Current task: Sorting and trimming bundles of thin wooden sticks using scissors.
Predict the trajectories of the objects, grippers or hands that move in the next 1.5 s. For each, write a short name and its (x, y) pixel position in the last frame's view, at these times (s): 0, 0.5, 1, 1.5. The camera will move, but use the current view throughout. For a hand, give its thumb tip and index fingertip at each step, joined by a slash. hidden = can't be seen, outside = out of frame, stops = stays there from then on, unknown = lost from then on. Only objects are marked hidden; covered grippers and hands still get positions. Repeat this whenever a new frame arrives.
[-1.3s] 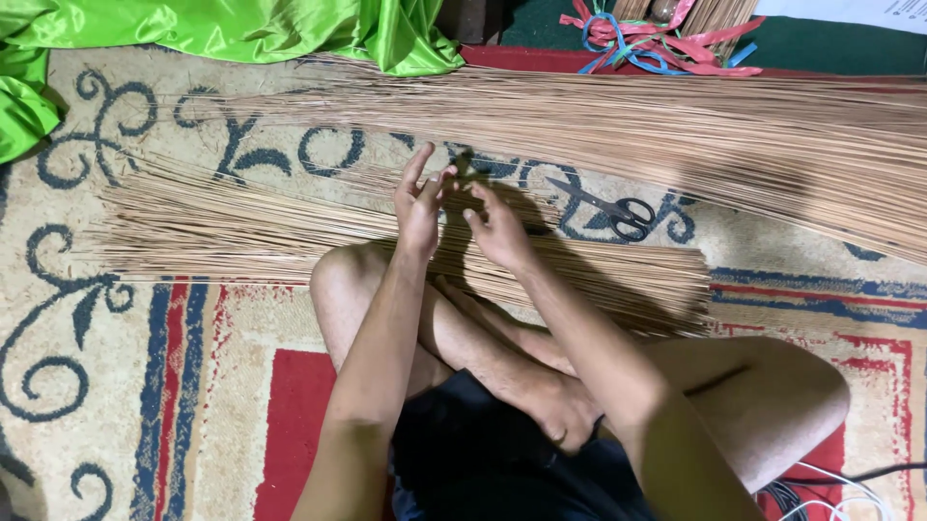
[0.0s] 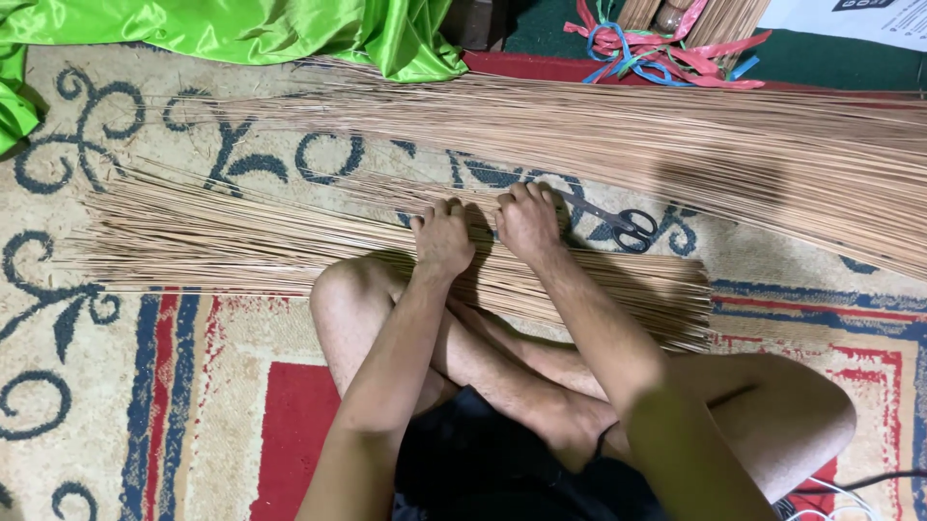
left hand: (462, 236)/(458, 206) (424, 200)/(430, 186) (436, 202)/(446, 180) (486, 207)/(503, 170)
right hand: (497, 214)/(502, 204) (495, 207)/(491, 185) (534, 187)/(536, 179) (527, 191)/(530, 189)

